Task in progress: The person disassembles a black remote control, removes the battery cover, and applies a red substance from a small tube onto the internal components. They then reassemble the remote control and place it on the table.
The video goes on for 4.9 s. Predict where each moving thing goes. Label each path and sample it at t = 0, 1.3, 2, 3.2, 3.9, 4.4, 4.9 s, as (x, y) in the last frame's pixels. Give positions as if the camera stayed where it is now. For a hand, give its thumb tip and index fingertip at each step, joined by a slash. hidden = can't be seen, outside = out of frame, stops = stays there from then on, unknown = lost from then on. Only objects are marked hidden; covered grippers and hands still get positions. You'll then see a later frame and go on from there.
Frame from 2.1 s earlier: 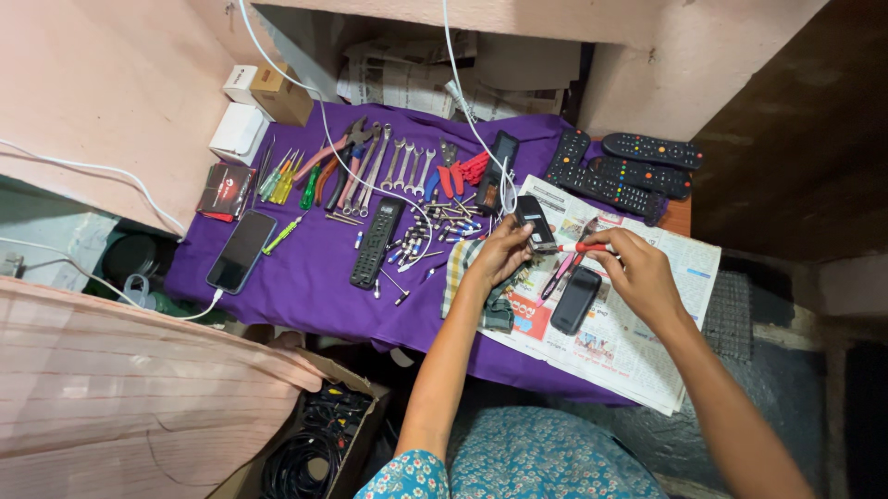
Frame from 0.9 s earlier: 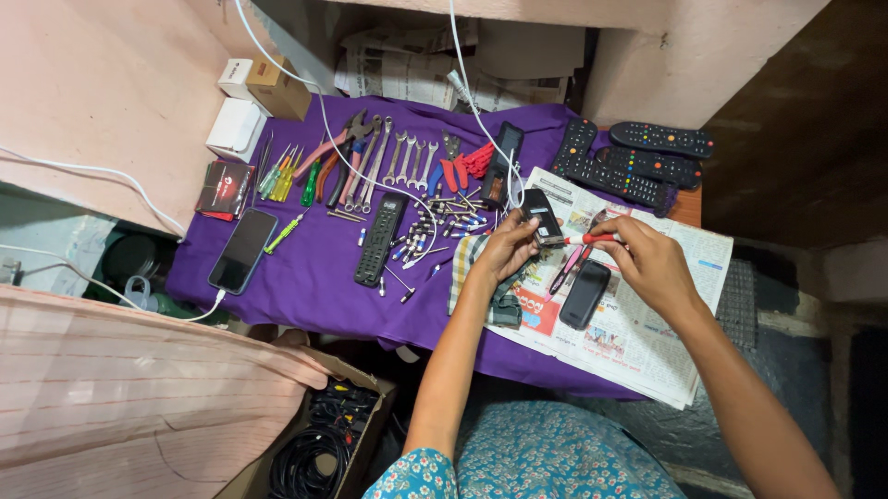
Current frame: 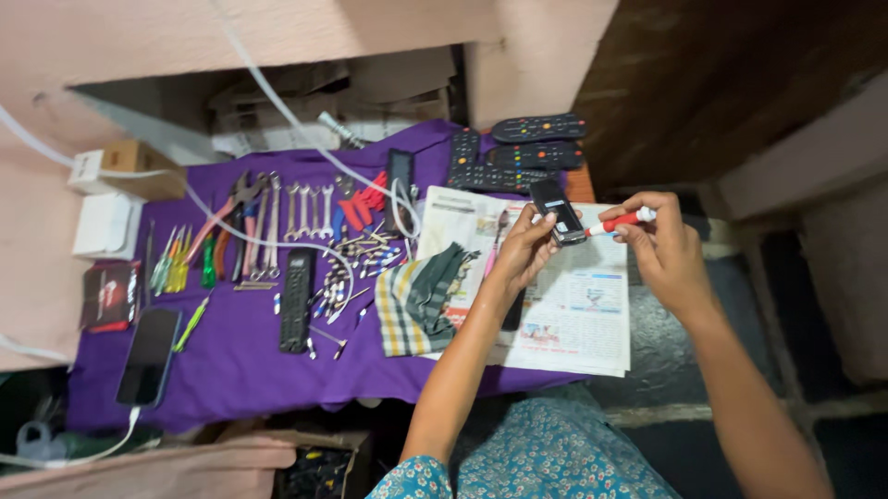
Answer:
black phone-like handset with open back: (558, 212) (540, 198) stops
small red screwdriver with white cap: (620, 222) (595, 202) (582, 203) (574, 207) stops
left hand: (551, 212)/(552, 205) (529, 203)/(538, 186) (523, 196)/(528, 187) (525, 199)/(527, 192) stops
right hand: (623, 221)/(631, 208) (588, 208)/(615, 185) (578, 207)/(603, 193) (563, 215)/(592, 195) (571, 201)/(574, 174) (568, 203)/(595, 197) (557, 204)/(588, 193)

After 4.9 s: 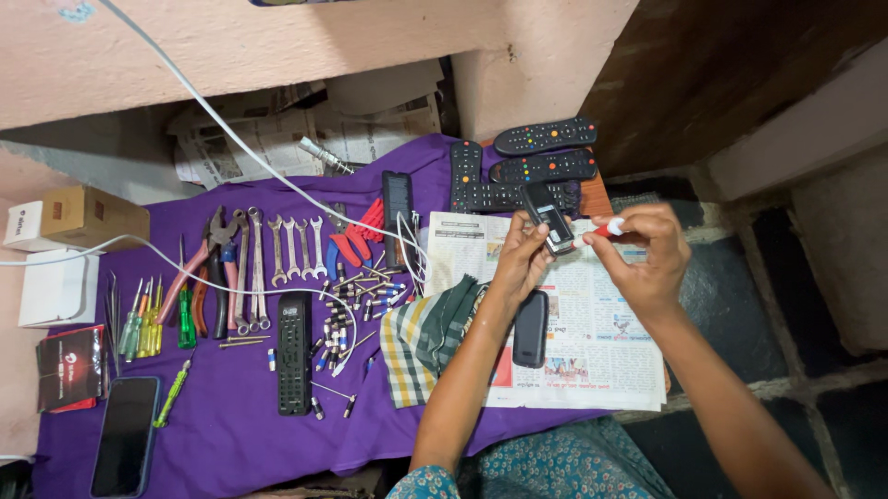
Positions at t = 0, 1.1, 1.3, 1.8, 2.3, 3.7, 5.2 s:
right hand: (584, 234)/(623, 223) (580, 239)/(621, 224) (588, 236)/(618, 221) (585, 236)/(623, 221) (585, 246)/(617, 224) (581, 245)/(628, 224) (573, 254)/(625, 240)

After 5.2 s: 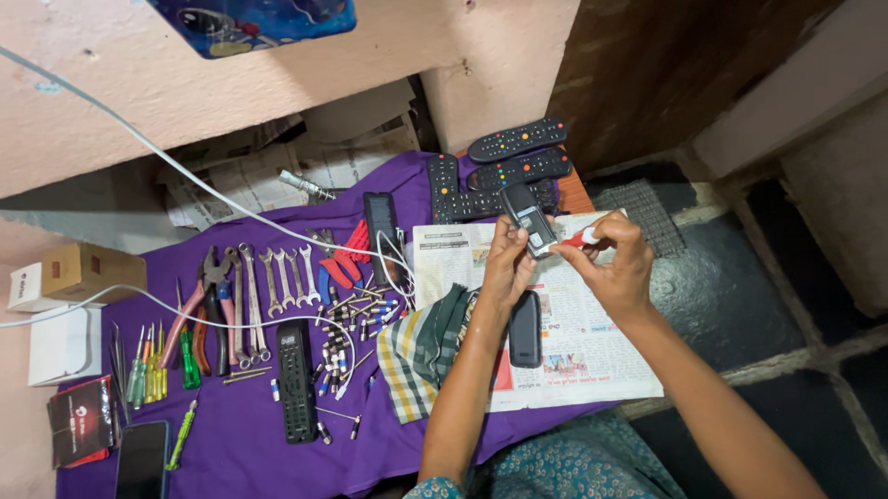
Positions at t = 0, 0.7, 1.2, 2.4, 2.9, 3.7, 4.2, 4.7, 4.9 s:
black phone-like handset with open back: (529, 220) (524, 218) (508, 213) (510, 211) (522, 217) stops
small red screwdriver with white cap: (577, 240) (640, 246) (581, 300) (561, 280) (600, 232) (590, 241) (574, 247) (593, 238) (592, 237)
left hand: (524, 229)/(525, 216) (518, 227)/(516, 216) (499, 219)/(499, 212) (502, 218)/(502, 203) (511, 224)/(513, 197) stops
right hand: (553, 249)/(599, 230) (636, 245)/(674, 228) (559, 306)/(557, 295) (551, 278)/(554, 271) (570, 232)/(568, 223) (556, 247)/(557, 237) (565, 248)/(556, 237) (563, 242)/(559, 232) (561, 242)/(563, 233)

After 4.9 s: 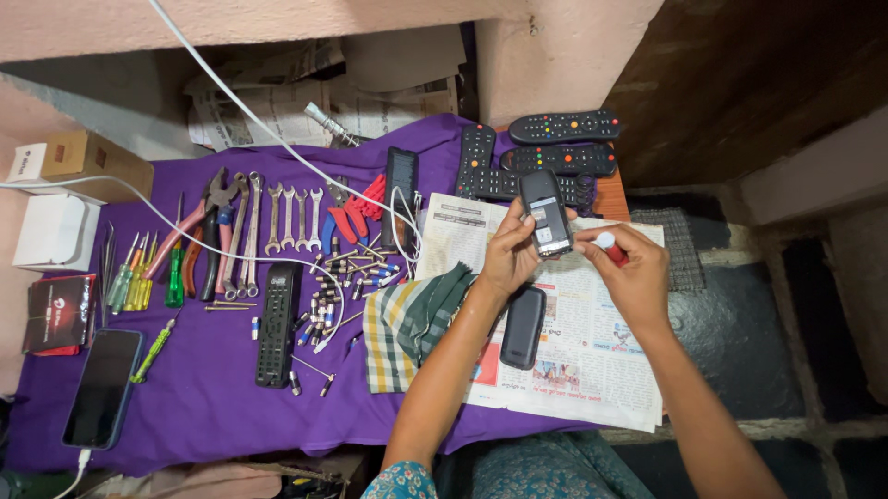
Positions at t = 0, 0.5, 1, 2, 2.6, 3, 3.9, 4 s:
small red screwdriver with white cap: (612, 249) (653, 225) (614, 230) (613, 227) (612, 226) (606, 223) (601, 220) (596, 222)
right hand: (578, 247)/(582, 238) (639, 220)/(663, 205) (604, 235)/(641, 220) (601, 235)/(636, 216) (601, 232)/(635, 213) (591, 234)/(624, 210) (582, 221)/(621, 204) (581, 226)/(609, 209)

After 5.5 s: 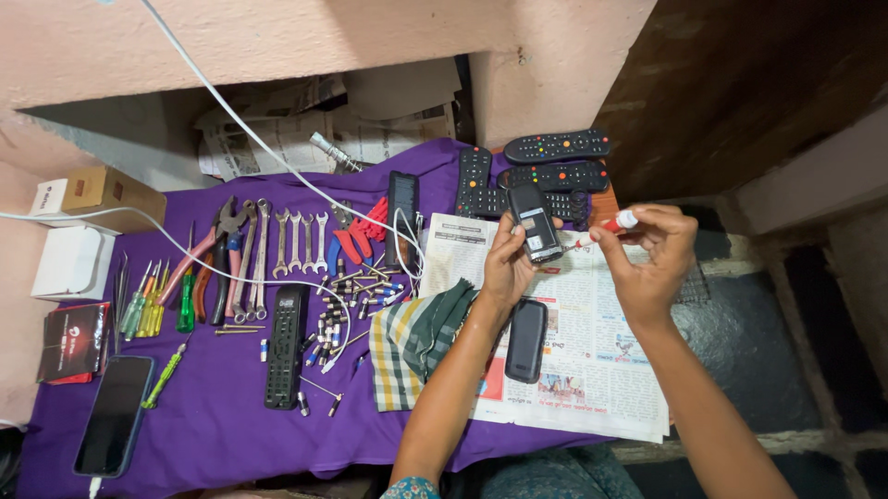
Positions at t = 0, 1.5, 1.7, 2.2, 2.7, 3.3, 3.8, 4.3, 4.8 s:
small red screwdriver with white cap: (608, 227) (589, 230) (586, 231) (587, 228) (586, 226) (590, 226) (587, 230) (607, 247) (569, 350)
right hand: (595, 229)/(641, 216) (568, 239)/(589, 205) (583, 226)/(588, 196) (586, 230)/(595, 197) (585, 231)/(596, 199) (579, 232)/(597, 209) (566, 237)/(596, 216) (586, 248)/(634, 229) (567, 354)/(553, 342)

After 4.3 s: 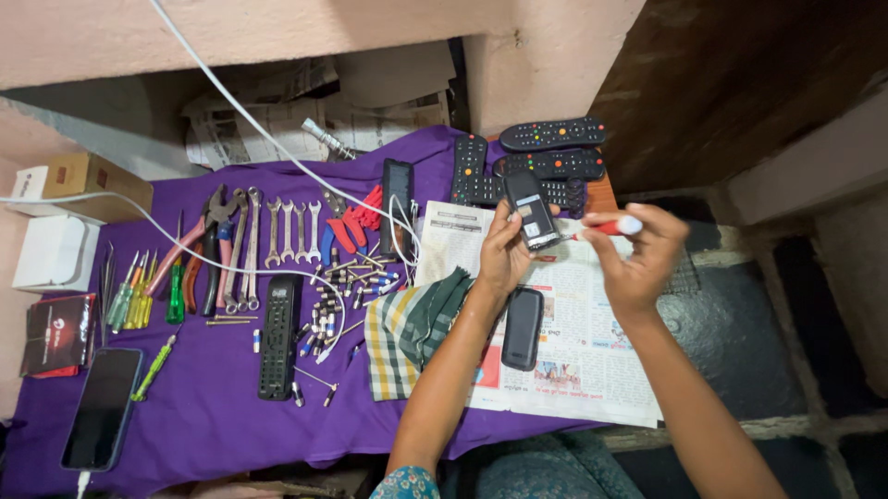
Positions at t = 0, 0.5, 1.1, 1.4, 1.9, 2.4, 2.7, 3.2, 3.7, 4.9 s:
black phone-like handset with open back: (531, 211) (534, 209) (528, 206) (504, 226) (475, 270) (508, 287) (512, 274) (497, 248) (503, 249) (525, 241)
small red screwdriver with white cap: (608, 229) (567, 333) (554, 350) (554, 373) (585, 330) (623, 279) (593, 250) (571, 220) (568, 222) (661, 160)
left hand: (516, 212)/(526, 191) (521, 213)/(527, 192) (515, 208)/(524, 199) (491, 231)/(495, 212) (463, 280)/(467, 262) (495, 287)/(505, 262) (498, 272)/(514, 247) (483, 241)/(505, 224) (491, 239)/(512, 224) (509, 227)/(530, 216)
right hand: (586, 231)/(635, 210) (565, 338)/(552, 326) (540, 349)/(535, 342) (553, 378)/(531, 372) (544, 395)/(531, 379) (591, 268)/(597, 265) (560, 244)/(559, 250) (537, 214)/(540, 216) (539, 219)/(542, 211) (670, 147)/(657, 138)

